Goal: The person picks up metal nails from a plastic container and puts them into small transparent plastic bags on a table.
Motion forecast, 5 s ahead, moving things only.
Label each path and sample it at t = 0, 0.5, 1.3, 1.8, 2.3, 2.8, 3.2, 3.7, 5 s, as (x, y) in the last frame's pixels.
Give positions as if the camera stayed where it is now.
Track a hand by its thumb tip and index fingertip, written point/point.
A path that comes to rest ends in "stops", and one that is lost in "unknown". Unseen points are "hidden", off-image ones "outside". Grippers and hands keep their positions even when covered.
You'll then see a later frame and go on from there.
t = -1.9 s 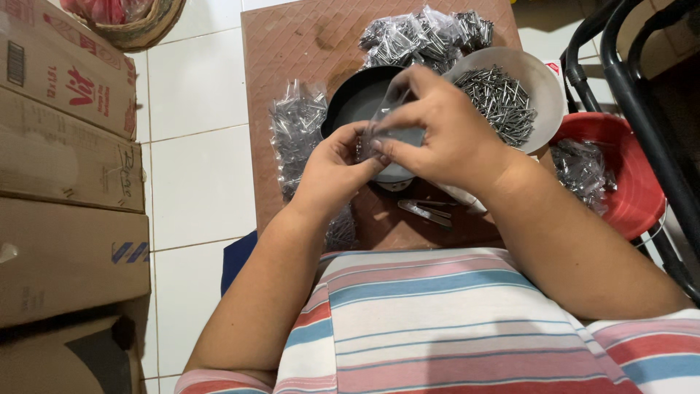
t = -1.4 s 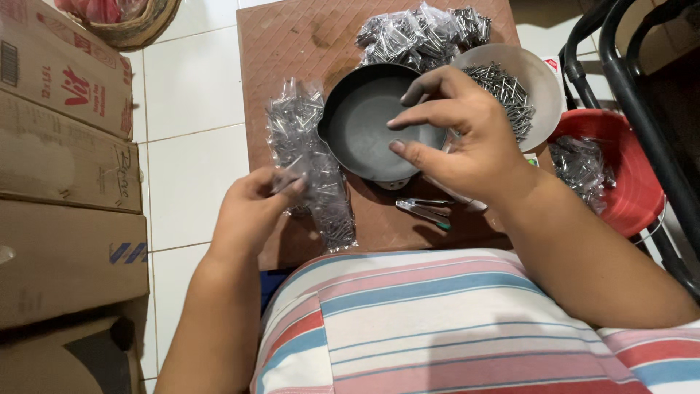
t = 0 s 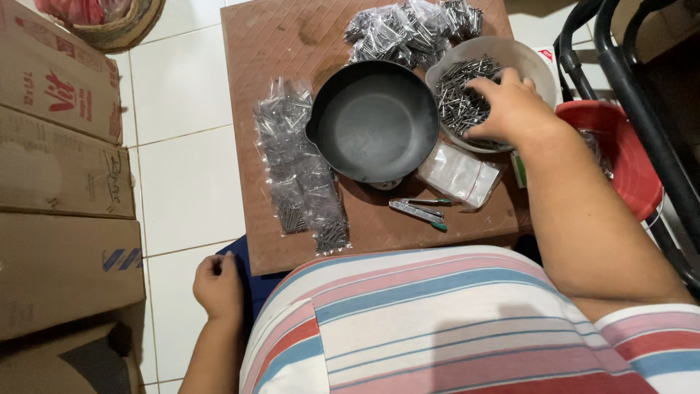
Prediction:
handful of metal nails: hidden (486, 102) (495, 89) (418, 94) (377, 139) stops
left hand: (227, 255)/(230, 267) (236, 248)/(234, 258) (237, 249)/(240, 258) (239, 248)/(241, 256) stops
right hand: (465, 136)/(467, 86) (482, 115)/(480, 97) (483, 98)/(483, 84) (415, 98)/(414, 79) (374, 137)/(368, 126) (401, 112)/(394, 99) (470, 131)/(486, 97) (487, 121)/(482, 110) (398, 128)/(394, 119)

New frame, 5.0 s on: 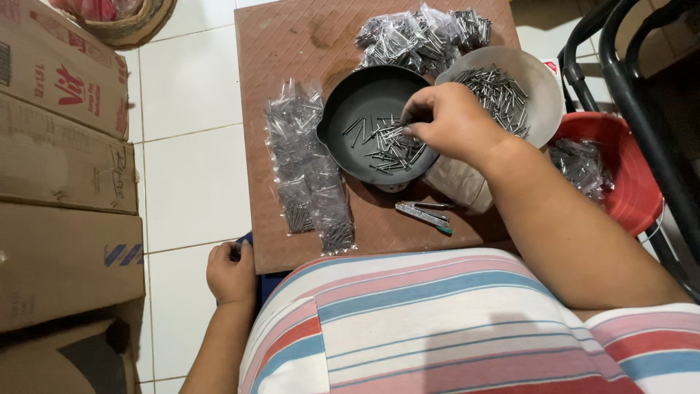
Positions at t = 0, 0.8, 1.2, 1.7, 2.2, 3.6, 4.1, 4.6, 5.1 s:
small clear plastic bag: hidden hidden hidden (458, 174) (455, 175) (395, 216) (391, 223) (390, 226) (391, 192)
left hand: (246, 243)/(241, 253) (244, 246)/(245, 256) (243, 245)/(244, 256) (246, 244)/(242, 254) (246, 245)/(242, 254) (382, 215)/(385, 207) (375, 218)/(376, 219) (383, 219)/(382, 210) (343, 222)/(352, 182)
right hand: (406, 132)/(402, 122) (500, 112)/(501, 99) (501, 116)/(493, 105) (464, 186)/(476, 192) (459, 186)/(466, 184) (410, 196)/(397, 167) (403, 207)/(400, 200) (401, 215)/(391, 210) (413, 198)/(408, 195)

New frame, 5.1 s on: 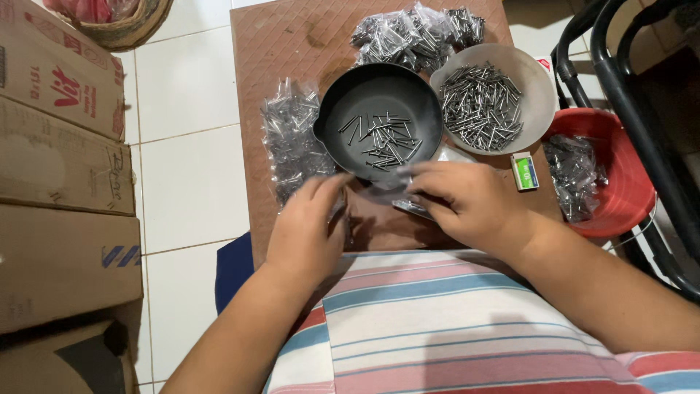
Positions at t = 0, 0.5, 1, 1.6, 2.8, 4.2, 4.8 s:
small clear plastic bag: (387, 188) (373, 140) (360, 129) (367, 142) (370, 145) (381, 150) (384, 152)
handful of metal nails: (387, 139) (387, 139) (387, 139) (385, 137) (408, 104) (389, 130) hidden
left hand: (341, 219)/(349, 179) (354, 112)/(351, 122) (339, 126)/(344, 116) (348, 140)/(353, 131) (360, 142)/(367, 129) (375, 145)/(382, 125) (373, 144)/(381, 122)
right hand: (409, 194)/(404, 191) (386, 116)/(369, 120) (376, 113)/(366, 103) (393, 144)/(396, 134) (401, 119)/(399, 103) (390, 137)/(387, 121) (386, 133)/(379, 126)

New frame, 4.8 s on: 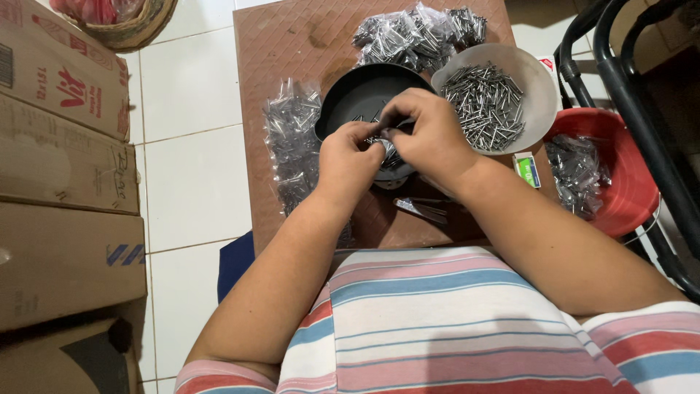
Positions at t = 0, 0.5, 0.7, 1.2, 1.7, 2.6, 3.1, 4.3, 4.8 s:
small clear plastic bag: (385, 151) (382, 150) (384, 146) (385, 145) (370, 144) (367, 144) (373, 151) (368, 143) (368, 142)
left hand: (374, 143)/(382, 122) (369, 142)/(372, 122) (368, 144)/(373, 122) (370, 144)/(379, 122) (352, 140)/(366, 119) (351, 136)/(361, 116) (362, 143)/(375, 120) (352, 141)/(358, 118) (355, 140)/(360, 119)
right hand: (387, 132)/(380, 126) (392, 134)/(375, 126) (400, 132)/(391, 120) (391, 139)/(390, 127) (391, 142)/(386, 129) (402, 140)/(388, 130) (394, 98)/(394, 84) (385, 150)/(390, 146) (402, 144)/(405, 140)

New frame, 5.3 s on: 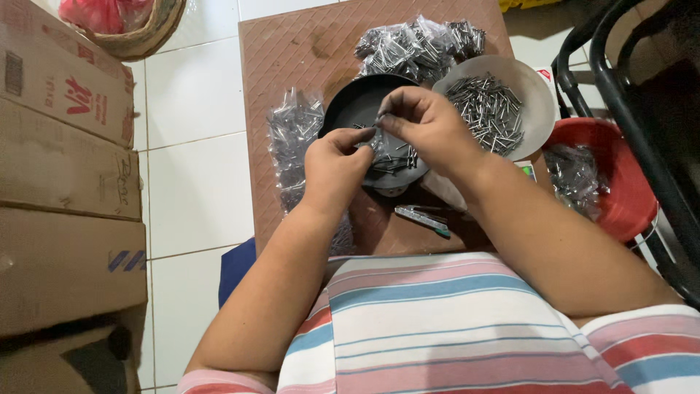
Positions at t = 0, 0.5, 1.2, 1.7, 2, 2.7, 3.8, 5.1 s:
small clear plastic bag: (381, 150) (373, 147) (366, 151) (370, 151) (371, 153) (360, 152) (375, 156) (371, 157)
left hand: (364, 150)/(370, 130) (354, 149)/(359, 126) (350, 153)/(354, 128) (355, 149)/(359, 126) (356, 148)/(360, 128) (342, 150)/(347, 124) (358, 152)/(363, 126) (358, 157)/(364, 130)
right hand: (377, 120)/(376, 109) (383, 120)/(377, 110) (404, 150)/(412, 155) (381, 121)/(377, 113) (367, 137)/(365, 125) (381, 162)/(381, 154) (362, 130)/(369, 116) (414, 133)/(404, 138)

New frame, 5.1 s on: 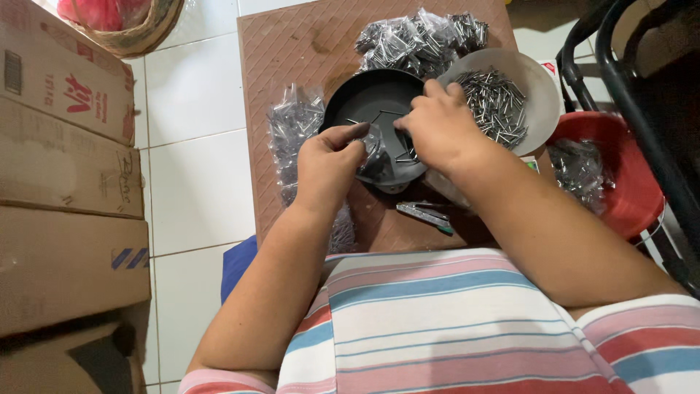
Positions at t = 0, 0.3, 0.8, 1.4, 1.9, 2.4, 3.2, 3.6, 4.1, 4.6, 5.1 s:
small clear plastic bag: (372, 153) (371, 153) (372, 153) (371, 153) (370, 153) (369, 152) (366, 149) (367, 150) (367, 150) (363, 149) (353, 146)
left hand: (358, 153)/(365, 125) (358, 152)/(365, 124) (357, 151)/(362, 124) (358, 150)/(365, 123) (357, 151)/(362, 124) (355, 151)/(361, 125) (351, 153)/(362, 126) (353, 153)/(359, 124) (354, 150)/(359, 123) (347, 147)/(353, 120) (342, 150)/(348, 116)
right hand: (416, 128)/(406, 134) (410, 127)/(405, 144) (397, 127)/(401, 119) (387, 123)/(375, 108) (403, 141)/(404, 145) (391, 124)/(394, 114) (421, 130)/(417, 129) (401, 145)/(407, 134) (397, 144)/(402, 130) (357, 128)/(355, 114) (367, 136)/(367, 127)

